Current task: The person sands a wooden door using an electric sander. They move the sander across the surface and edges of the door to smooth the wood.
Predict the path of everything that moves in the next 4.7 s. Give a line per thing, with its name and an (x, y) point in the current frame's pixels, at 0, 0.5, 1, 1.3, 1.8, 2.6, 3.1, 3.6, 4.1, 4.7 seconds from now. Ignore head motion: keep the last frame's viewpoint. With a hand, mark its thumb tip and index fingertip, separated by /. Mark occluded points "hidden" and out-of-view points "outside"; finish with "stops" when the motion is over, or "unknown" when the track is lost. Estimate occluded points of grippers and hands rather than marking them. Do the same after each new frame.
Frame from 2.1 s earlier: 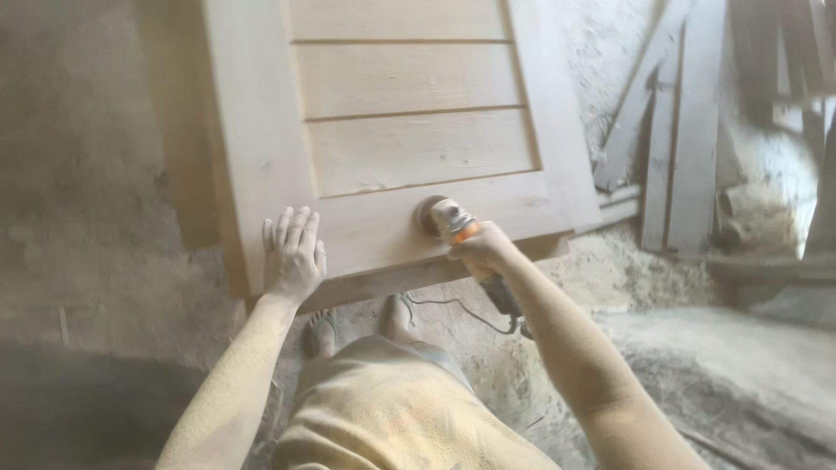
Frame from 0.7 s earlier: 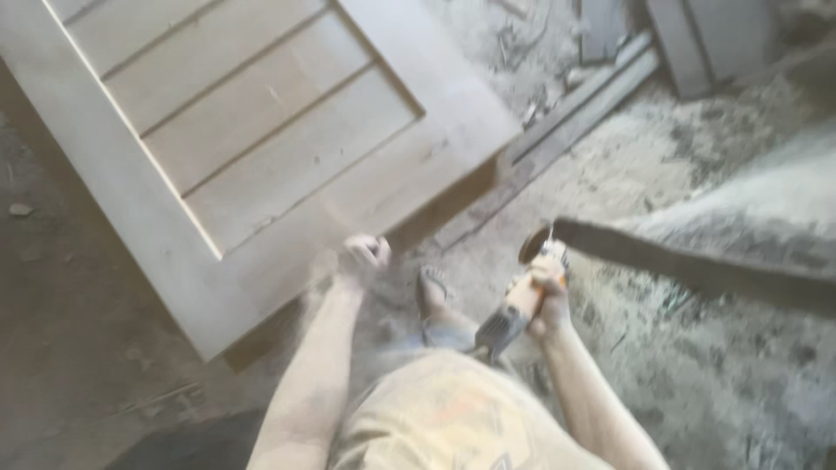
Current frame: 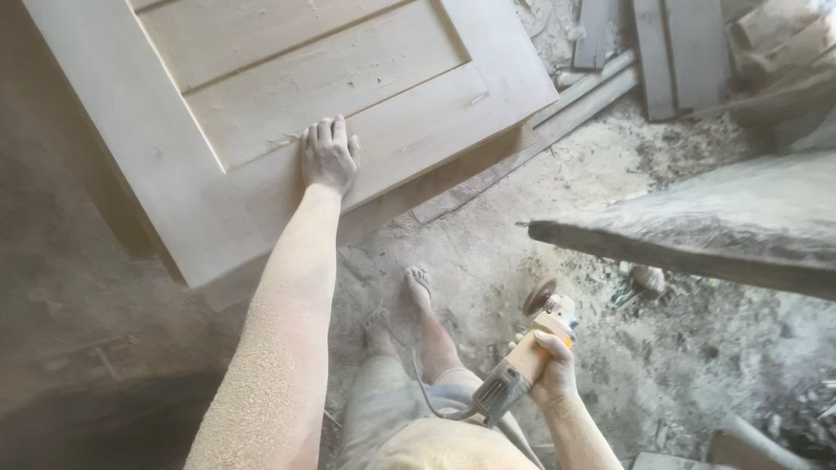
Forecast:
orange electric disc sander: (528, 355) (526, 334) (492, 270) (456, 261) (475, 225) (531, 195) (565, 172) (528, 195) (471, 218) (510, 198)
left hand: (353, 132)/(337, 111) (352, 139)/(340, 130) (457, 263)/(442, 253) (441, 284)/(439, 284) (471, 249)/(465, 251) (538, 211)/(525, 216) (573, 188)/(557, 194) (532, 213)/(517, 216) (469, 242)/(463, 236) (515, 218)/(503, 221)
right hand: (535, 330)/(532, 315) (534, 316)/(521, 306) (516, 255)/(501, 245) (477, 246)/(459, 238) (493, 212)/(470, 209) (548, 180)/(529, 177) (582, 161)/(560, 159) (548, 181)/(526, 178) (491, 207)/(463, 206) (533, 186)/(509, 187)

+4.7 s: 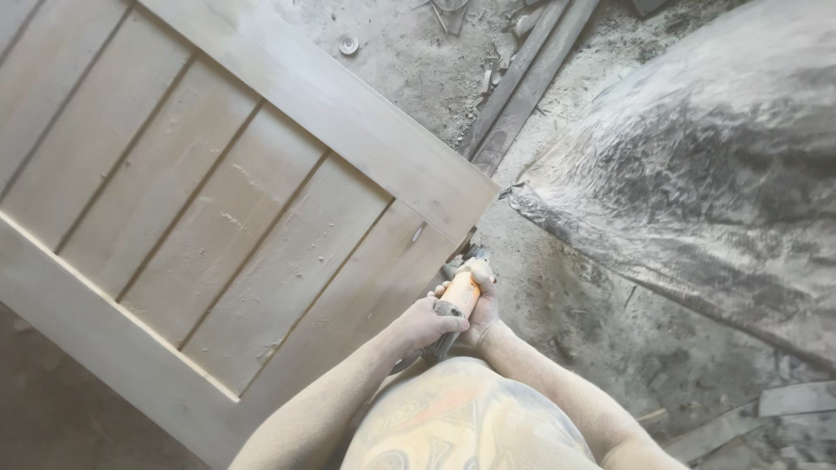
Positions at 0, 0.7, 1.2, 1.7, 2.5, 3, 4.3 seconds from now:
orange electric disc sander: (458, 295) (463, 298) (470, 286) (485, 269) (433, 331) (476, 279) (485, 269)
left hand: (464, 325)/(461, 321) (471, 331)/(452, 307) (477, 314)/(464, 302) (493, 298)/(485, 296) (437, 357)/(432, 355) (485, 300)/(473, 300) (494, 304)/(474, 290)
right hand: (477, 271)/(457, 277) (477, 272)/(462, 274) (484, 261)/(465, 263) (497, 246)/(479, 249) (446, 305)/(423, 315) (485, 254)/(464, 261) (499, 245)/(479, 248)

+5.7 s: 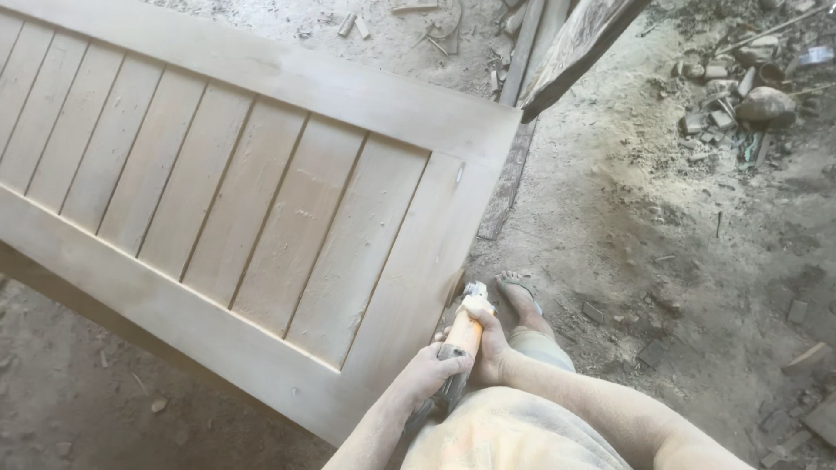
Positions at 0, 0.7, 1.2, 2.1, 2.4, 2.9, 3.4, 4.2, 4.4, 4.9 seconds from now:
orange electric disc sander: (462, 336) (521, 206) (476, 307) (428, 418) (450, 372) (495, 268) (465, 345) outside outside (417, 456)
left hand: (468, 360)/(466, 357) (527, 225)/(520, 227) (485, 340)/(480, 332) (431, 457)/(430, 441) (455, 408)/(452, 396) (504, 293)/(500, 292) (471, 385)/(468, 370) outside outside outside
right hand: (469, 306)/(448, 331) (526, 183)/(508, 195) (483, 280)/(465, 287) (430, 384)/(409, 399) (458, 344)/(438, 354) (502, 243)/(486, 250) (470, 316)/(454, 320) (413, 453)/(396, 456) (414, 452)/(399, 450) (424, 426)/(412, 425)

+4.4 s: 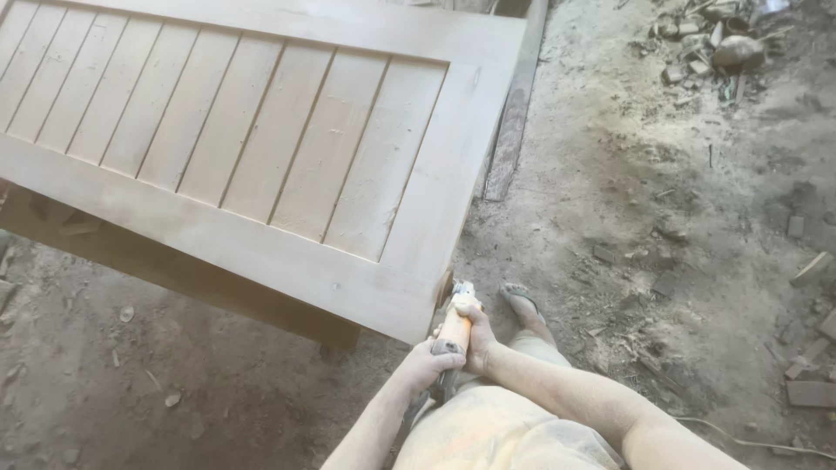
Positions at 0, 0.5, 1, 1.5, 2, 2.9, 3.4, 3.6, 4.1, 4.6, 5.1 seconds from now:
orange electric disc sander: (455, 329) (463, 307) (457, 337) (441, 381) (448, 363) (446, 373) (469, 299) (477, 276) (458, 347) (522, 352) (526, 358)
left hand: (459, 359)/(457, 348) (470, 333)/(467, 327) (463, 367)/(457, 357) (446, 415)/(443, 404) (455, 395)/(454, 378) (454, 406)/(451, 391) (477, 322)/(473, 316) (482, 297)/(477, 295) (471, 376)/(462, 359) (423, 362)/(430, 348) (409, 354)/(417, 342)
right hand: (459, 308)/(443, 316) (467, 283)/(454, 289) (460, 313)/(445, 322) (444, 361)/(424, 383) (451, 335)/(427, 356) (448, 348)/(429, 367) (471, 274)/(455, 283) (480, 254)/(458, 268) (457, 326)/(437, 344) (524, 337)/(509, 338) (527, 341)/(514, 341)

